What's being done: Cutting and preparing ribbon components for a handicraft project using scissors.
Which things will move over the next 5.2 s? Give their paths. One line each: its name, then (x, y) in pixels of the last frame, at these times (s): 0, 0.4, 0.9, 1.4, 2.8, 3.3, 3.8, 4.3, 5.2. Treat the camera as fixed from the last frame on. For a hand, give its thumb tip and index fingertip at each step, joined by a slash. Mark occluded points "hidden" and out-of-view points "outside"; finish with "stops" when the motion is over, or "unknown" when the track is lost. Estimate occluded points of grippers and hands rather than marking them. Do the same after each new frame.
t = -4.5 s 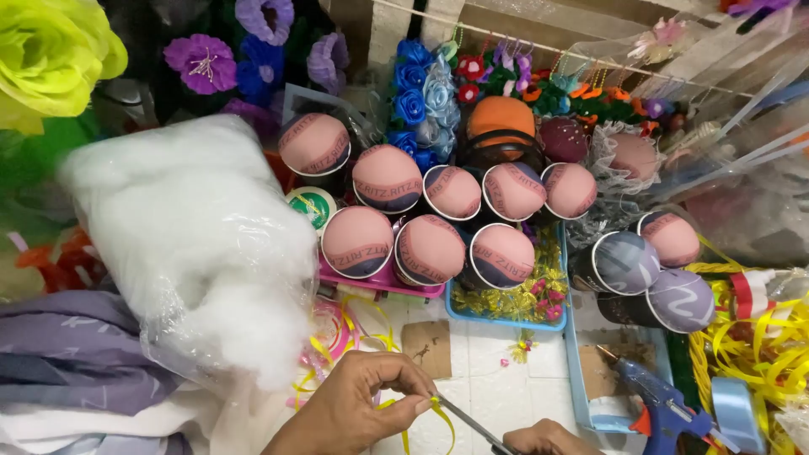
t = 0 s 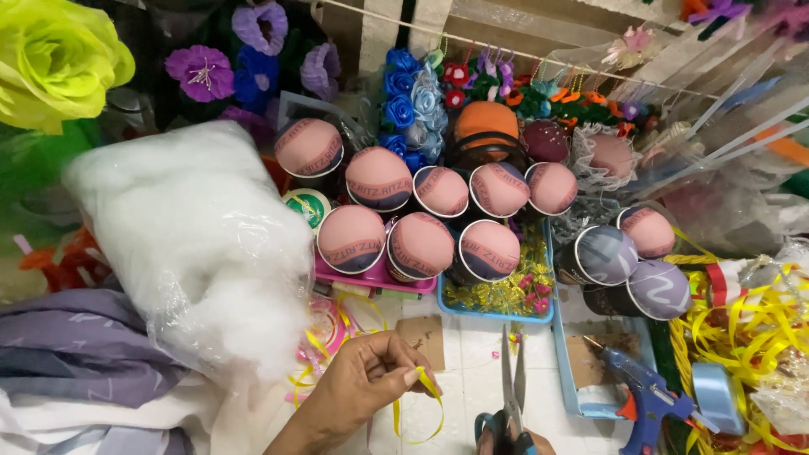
blue and black scissors: (513, 411) (510, 419) (502, 437) (492, 437) (505, 417) stops
yellow ribbon strip: (432, 392) (437, 399) (434, 399) (425, 415) (467, 410) (453, 409) (440, 408) (427, 406) (425, 404)
left hand: (419, 371)/(409, 379) (429, 378)/(421, 370) (431, 375)/(436, 364) (444, 377)/(442, 347) (477, 378)/(475, 337) (492, 372)/(488, 380) (491, 376)/(487, 381) (500, 375)/(498, 378) (496, 375)/(495, 378)
right hand: (503, 432)/(485, 452) outside/(471, 450) outside outside (506, 454)/outside (509, 453)/(511, 433) outside outside/(523, 443) outside/(530, 445)

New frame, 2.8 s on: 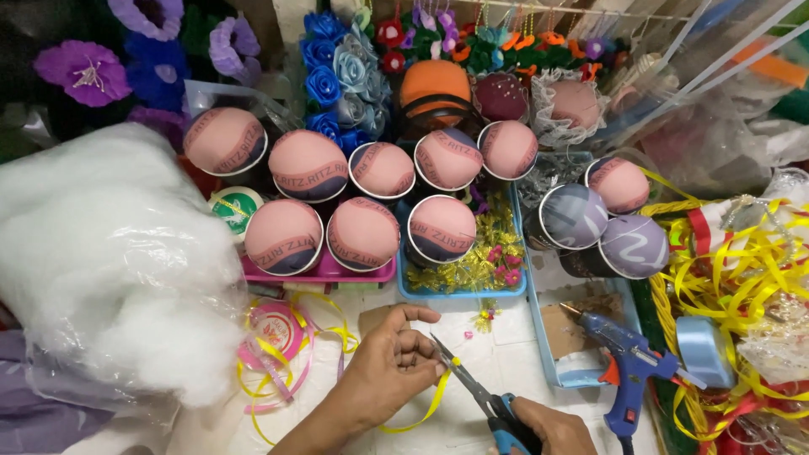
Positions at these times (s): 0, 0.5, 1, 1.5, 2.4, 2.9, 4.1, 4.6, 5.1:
blue and black scissors: (484, 398) (490, 393) (492, 395) (499, 393) (497, 393) (496, 393) hidden (516, 410) (513, 409)
yellow ribbon strip: (434, 402) (420, 401) (406, 401) (392, 400) (390, 397) (385, 395) stops
left hand: (442, 367)/(438, 323) (458, 358)/(455, 367) (459, 362)/(456, 367) (468, 360)/(466, 363) (464, 360)/(464, 363) (465, 360)/(463, 362) (464, 351)/(456, 357) stops
right hand: (487, 436)/(512, 435) (489, 434)/(494, 412) (493, 437)/(518, 432) (506, 439)/(509, 419) (511, 433)/(519, 417) (512, 436)/(504, 416) unknown

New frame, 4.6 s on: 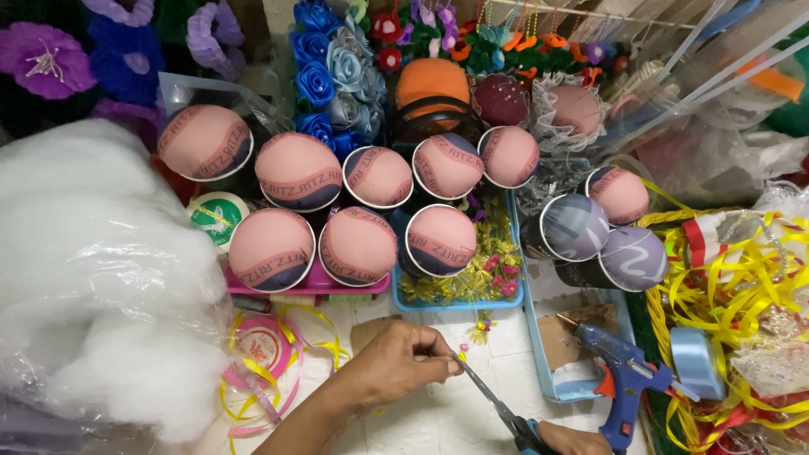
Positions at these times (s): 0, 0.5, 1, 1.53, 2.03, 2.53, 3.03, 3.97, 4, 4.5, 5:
blue and black scissors: (504, 412) (501, 411) (498, 410) (495, 407) (513, 407) (516, 418) (500, 428) (501, 421) (500, 421) (545, 409) (570, 412)
yellow ribbon strip: (378, 412) (378, 412) (377, 414) (377, 416) (443, 384) (381, 389) (323, 394) stops
left hand: (459, 367)/(451, 374) (459, 369)/(452, 374) (460, 372)/(448, 378) (461, 376)/(452, 382) (442, 381)/(443, 385) (366, 405)/(372, 402) (439, 366)/(449, 347) (451, 368)/(469, 341) (454, 369)/(472, 346) (455, 353)/(459, 353) (441, 362)/(458, 335)
right hand: (511, 427)/(544, 452) (506, 426)/(534, 450) (496, 421)/(520, 445) (494, 418)/(512, 439) (522, 451)/(514, 445) outside outside outside outside (550, 430)/(534, 444) (575, 429)/(547, 449)

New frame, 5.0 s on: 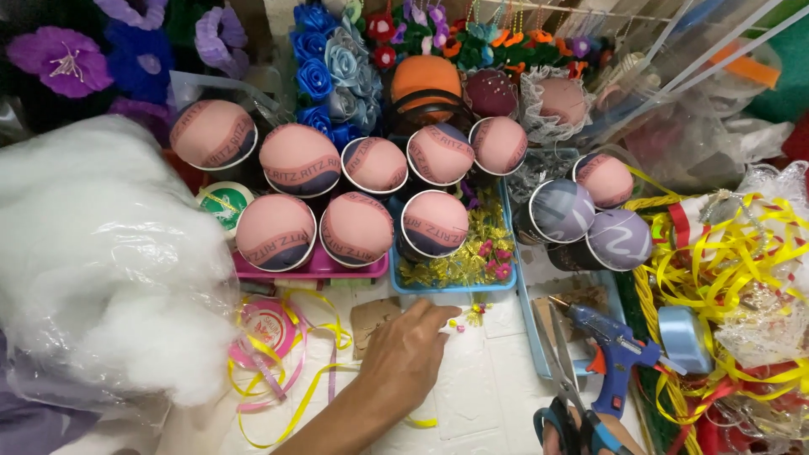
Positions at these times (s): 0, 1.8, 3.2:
blue and black scissors: (568, 389) (405, 341) (405, 341)
left hand: (442, 336)/(457, 311) (307, 435)/(298, 379) (221, 420)/(234, 370)
right hand: (573, 406)/(547, 427) (346, 400)/(350, 374) (527, 415)/(520, 391)

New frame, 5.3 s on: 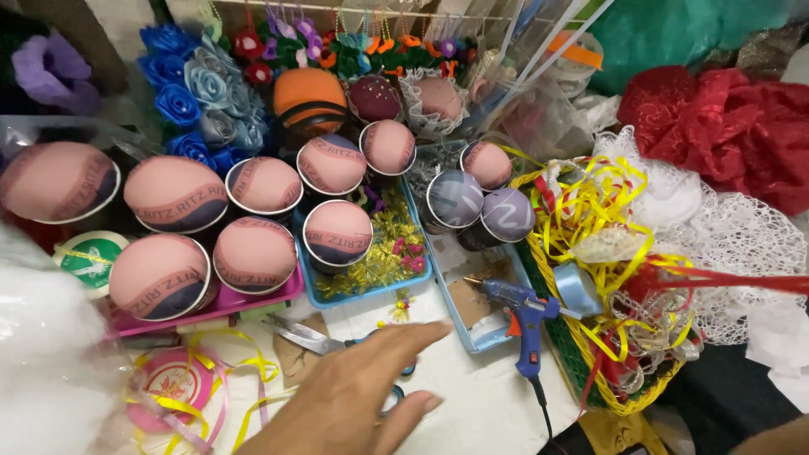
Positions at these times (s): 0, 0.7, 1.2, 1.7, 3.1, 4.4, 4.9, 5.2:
blue and black scissors: (331, 348) (331, 348) (331, 348) (331, 348) (392, 389) (611, 293) (619, 264) (620, 262)
red ribbon strip: (727, 281) (537, 306) (487, 281) (424, 275) (390, 147) (350, 132) (323, 151) (325, 156)
left hand: (430, 403)/(449, 326) (536, 288)/(559, 306) (470, 256)/(499, 277) (351, 236)/(387, 256) (370, 165)/(382, 88) (333, 158)/(331, 77) (311, 174)/(306, 104) (313, 175)/(306, 109)
right hand: (743, 327)/(712, 307) (590, 295)/(571, 275) (619, 283)/(630, 293) (609, 279)/(621, 289) (428, 418)/(427, 372) (637, 315)/(590, 348) (647, 287)/(602, 321) (647, 289)/(609, 326)

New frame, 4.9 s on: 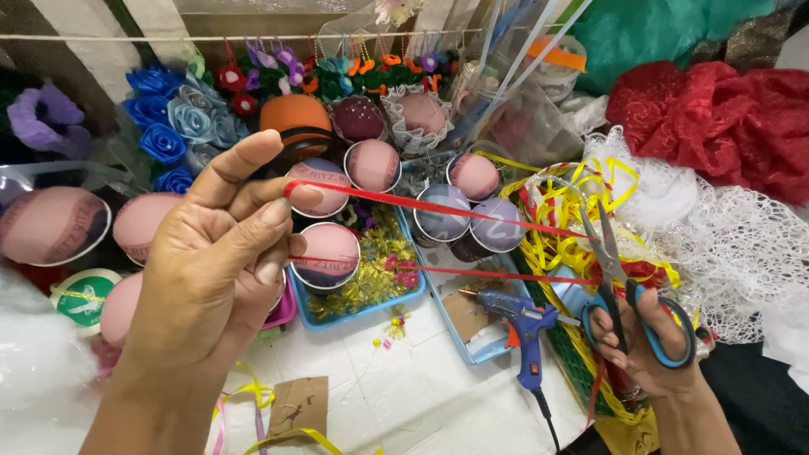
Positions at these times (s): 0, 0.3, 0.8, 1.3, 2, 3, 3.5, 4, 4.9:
blue and black scissors: (613, 272) (613, 270) (604, 348) (603, 312) (602, 293) (489, 392) (396, 384) (340, 382) (300, 409)
red ribbon strip: (295, 186) (297, 190) (267, 166) (261, 167) (265, 230) hidden hidden hidden outside
left hand: (282, 210)/(276, 141) (284, 211)/(277, 146) (258, 175)/(245, 99) (252, 178)/(236, 89) (244, 224)/(241, 141) unknown
right hand: (647, 292)/(605, 328) (647, 294)/(612, 333) (652, 366)/(594, 407) (643, 334)/(600, 377) (636, 309)/(603, 353) (498, 430)/(496, 393) (400, 429)/(444, 405) (350, 427)/(382, 398) (382, 344)/(378, 362)

